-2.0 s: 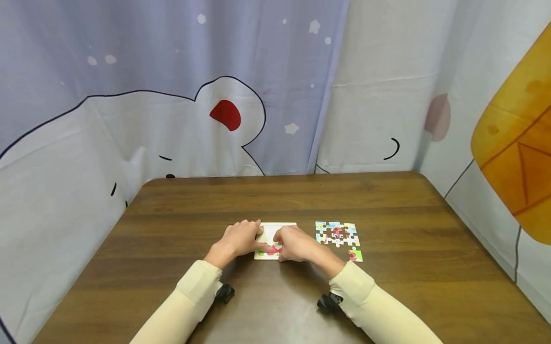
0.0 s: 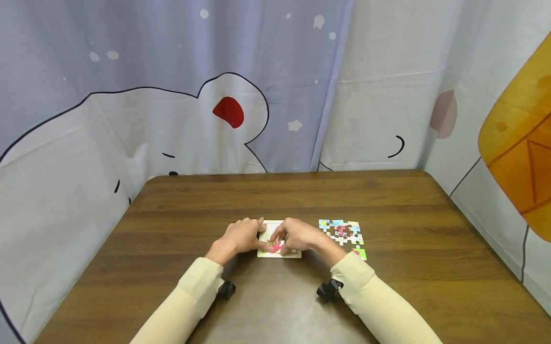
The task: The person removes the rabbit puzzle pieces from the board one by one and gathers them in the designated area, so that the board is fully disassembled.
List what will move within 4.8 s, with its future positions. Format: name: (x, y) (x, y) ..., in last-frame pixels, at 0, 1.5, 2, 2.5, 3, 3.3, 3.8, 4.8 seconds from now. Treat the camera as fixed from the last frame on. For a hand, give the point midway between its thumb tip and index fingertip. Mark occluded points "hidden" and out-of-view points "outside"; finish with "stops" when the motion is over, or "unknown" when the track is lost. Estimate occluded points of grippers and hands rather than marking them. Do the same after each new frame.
pink and red puzzle piece: (278, 247) (328, 242) (341, 245) (343, 251) stops
right hand: (275, 247) (323, 240) (337, 242) (341, 246) stops

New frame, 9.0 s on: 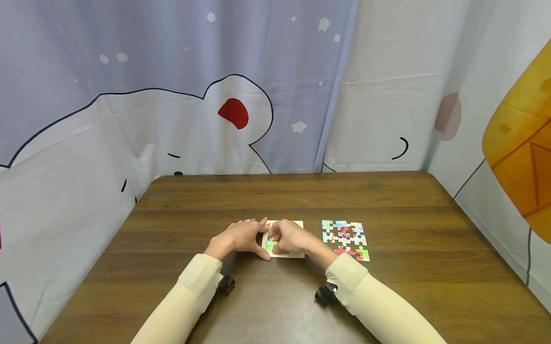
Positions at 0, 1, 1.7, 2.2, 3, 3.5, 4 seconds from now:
green corner puzzle piece: (271, 246) (273, 244) (294, 239) (309, 236) (332, 236) (330, 248) (329, 251)
right hand: (270, 245) (271, 242) (289, 233) (305, 232) (328, 230) (326, 241) (325, 248)

